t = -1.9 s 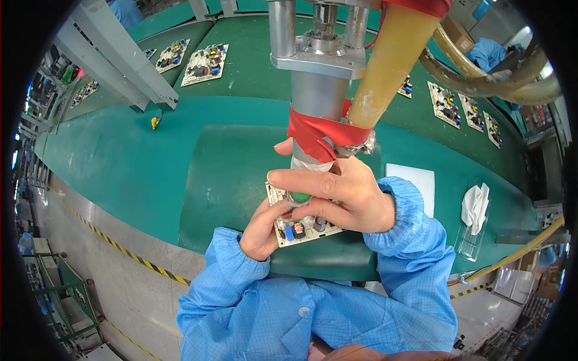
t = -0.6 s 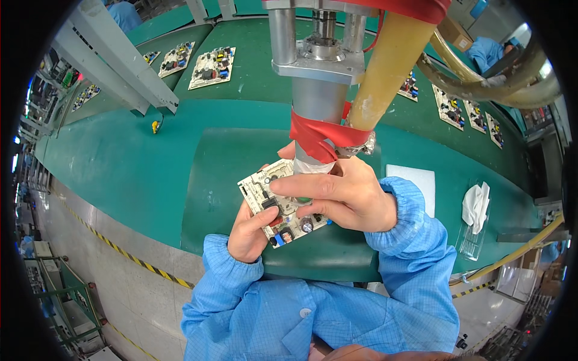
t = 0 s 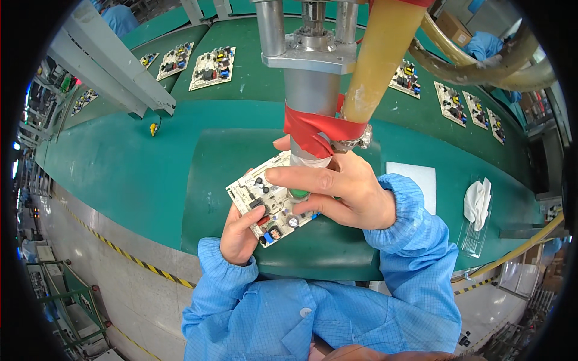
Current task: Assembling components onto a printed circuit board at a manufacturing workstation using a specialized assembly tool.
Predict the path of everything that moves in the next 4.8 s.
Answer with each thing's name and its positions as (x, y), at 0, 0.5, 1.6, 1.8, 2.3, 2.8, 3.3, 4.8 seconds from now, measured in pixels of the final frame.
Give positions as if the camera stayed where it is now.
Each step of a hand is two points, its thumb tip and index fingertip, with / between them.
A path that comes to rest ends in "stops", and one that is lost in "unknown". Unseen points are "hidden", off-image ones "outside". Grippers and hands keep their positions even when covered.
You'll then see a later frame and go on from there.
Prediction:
glue dispenser with red tape: (312, 115) (302, 113) (279, 108) (278, 107) (269, 106) (267, 99) (255, 95) (290, 37)
cream printed circuit board: (274, 199) (265, 199) (246, 206) (240, 205) (236, 204) (225, 211) (211, 206) (242, 68)
cream printed circuit board: (213, 68) (213, 68) (213, 68) (213, 68) (213, 68) (213, 68) (213, 68) (226, 52)
left hand: (264, 209)/(260, 175) (250, 206)/(255, 181) (225, 207)/(237, 192) (224, 207)/(234, 188) (248, 223)/(248, 184) (235, 231)/(235, 191) (226, 227)/(227, 188) (244, 60)/(229, 33)
right hand: (297, 213)/(272, 172) (291, 210)/(264, 176) (274, 200)/(245, 166) (271, 203)/(241, 160) (264, 200)/(232, 165) (260, 194)/(228, 158) (255, 184)/(221, 142) (275, 136)/(261, 86)

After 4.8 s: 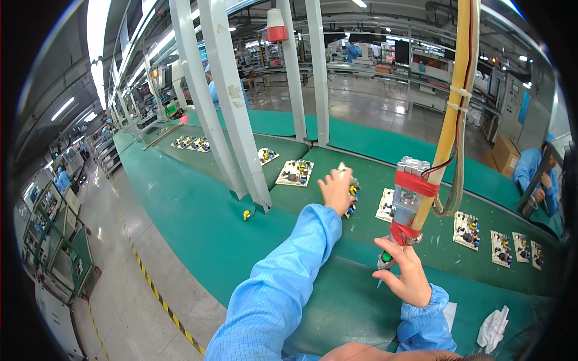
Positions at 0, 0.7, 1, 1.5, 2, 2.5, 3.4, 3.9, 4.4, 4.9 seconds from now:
glue dispenser with red tape: (406, 208) (396, 216) (377, 223) (358, 249) (358, 248) (354, 241) (349, 246) (347, 245) (343, 245) (341, 242)
cream printed circuit board: (346, 191) (329, 208) (328, 296) (338, 314) (336, 310) (333, 305) (322, 293) (319, 290) (316, 284) (312, 281)
left hand: (351, 198)/(346, 170) (321, 205)/(324, 200) (315, 294)/(324, 284) (328, 324)/(340, 315) (328, 323)/(340, 310) (325, 311)/(335, 301) (319, 304)/(327, 288) (315, 306)/(323, 286) (310, 297)/(319, 280) (305, 293)/(313, 276)
right hand: (375, 276)/(380, 240) (373, 272)/(372, 242) (354, 280)/(347, 251) (333, 303)/(323, 279) (334, 301)/(324, 278) (329, 296)/(325, 264) (324, 299)/(317, 273) (325, 297)/(316, 272) (322, 296)/(313, 272) (318, 294)/(312, 266)

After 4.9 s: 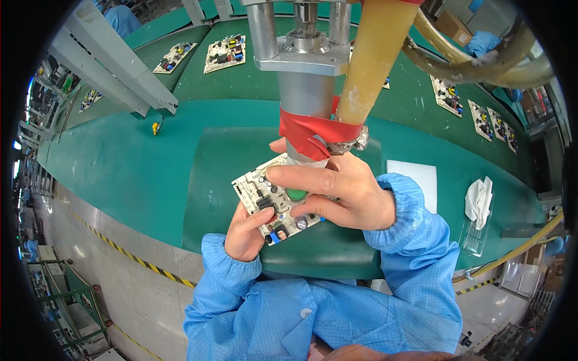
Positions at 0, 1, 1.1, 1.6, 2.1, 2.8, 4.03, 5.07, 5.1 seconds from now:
glue dispenser with red tape: (306, 116) (305, 101) (301, 104) (295, 108) (293, 103) (289, 103) (316, 59) (334, 51) (329, 50)
cream printed circuit board: (278, 198) (262, 198) (264, 199) (266, 208) (264, 203) (270, 210) (292, 68) (315, 54) (315, 54)
cream printed circuit board: (226, 53) (226, 53) (226, 53) (226, 53) (226, 53) (226, 53) (226, 53) (250, 30) (246, 33)
left hand: (273, 209)/(273, 176) (244, 214)/(246, 185) (243, 215)/(246, 186) (237, 209)/(248, 192) (249, 215)/(250, 187) (261, 224)/(260, 193) (305, 79)/(311, 74) (264, 54)/(250, 23) (261, 52)/(245, 26)
right hand: (295, 215)/(269, 176) (294, 197)/(269, 162) (293, 198)/(267, 165) (289, 199)/(264, 167) (287, 196)/(260, 157) (284, 193)/(257, 156) (303, 149)/(294, 97) (310, 139)/(303, 96) (308, 139)/(299, 96)

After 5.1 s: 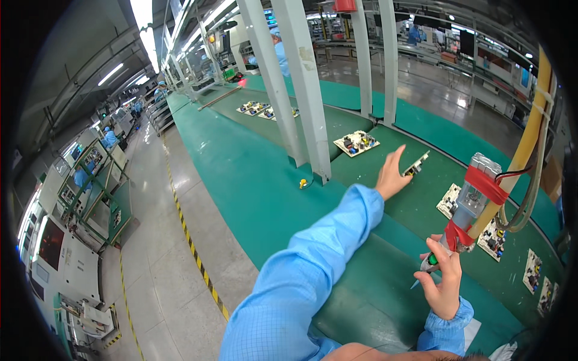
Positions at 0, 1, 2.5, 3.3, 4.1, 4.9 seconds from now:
glue dispenser with red tape: (466, 211) (416, 213) (402, 215) (391, 217) (389, 213) (387, 213)
cream printed circuit board: (416, 164) (359, 292) (358, 290) (355, 274) (349, 259) (348, 251)
left hand: (409, 176)/(407, 146) (347, 301)/(360, 286) (348, 305)/(364, 289) (347, 276)/(360, 272) (342, 279)/(353, 259) (339, 266)/(351, 253)
right hand: (416, 275)/(431, 240) (378, 271)/(374, 239) (359, 274)/(359, 240) (352, 274)/(350, 243) (353, 268)/(350, 236) (353, 267)/(349, 236)

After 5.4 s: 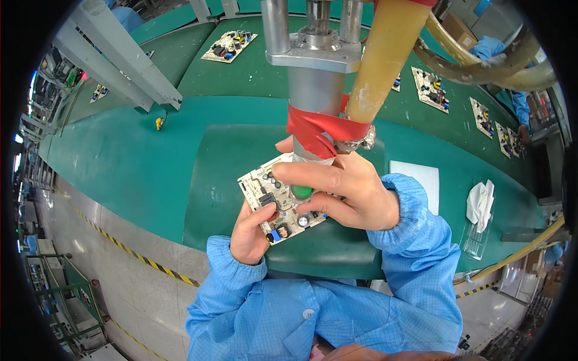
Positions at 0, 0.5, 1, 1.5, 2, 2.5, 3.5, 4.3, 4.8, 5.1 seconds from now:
glue dispenser with red tape: (315, 114) (312, 110) (310, 97) (301, 100) (301, 97) (296, 104) (291, 90) outside hidden hidden
cream printed circuit board: (283, 199) (277, 197) (266, 200) (268, 205) (264, 199) (263, 202) (262, 208) (307, 55) stops
cream printed circuit board: (229, 46) (229, 46) (229, 46) (229, 46) (229, 46) (229, 46) (229, 46) (294, 34) (286, 29) (279, 28)
left hand: (274, 205)/(275, 177) (260, 207)/(264, 181) (248, 210)/(246, 183) (240, 203)/(249, 187) (247, 207)/(247, 182) unknown
right hand: (301, 210)/(275, 175) (300, 204)/(274, 171) (299, 189)/(275, 155) (294, 191)/(269, 161) (293, 185)/(267, 148) (291, 190)/(263, 160) (287, 176)/(261, 130) (258, 114)/(251, 80) (263, 102)/(256, 72) (257, 105)/(259, 73)

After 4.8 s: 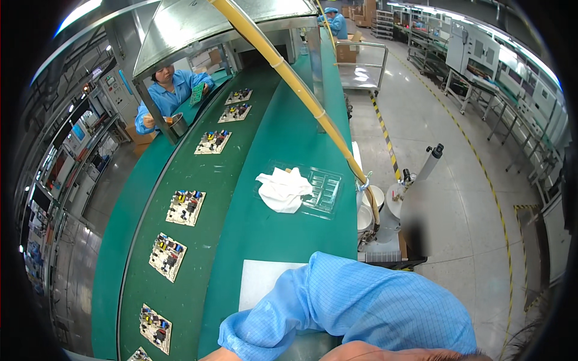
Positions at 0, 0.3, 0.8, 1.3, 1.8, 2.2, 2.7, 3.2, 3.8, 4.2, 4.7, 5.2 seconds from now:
cream printed circuit board: (139, 356) (137, 354) outside outside outside outside outside outside outside outside outside outside
left hand: (138, 336)/(141, 319) (136, 354)/(138, 339) outside outside outside outside outside outside outside outside outside outside

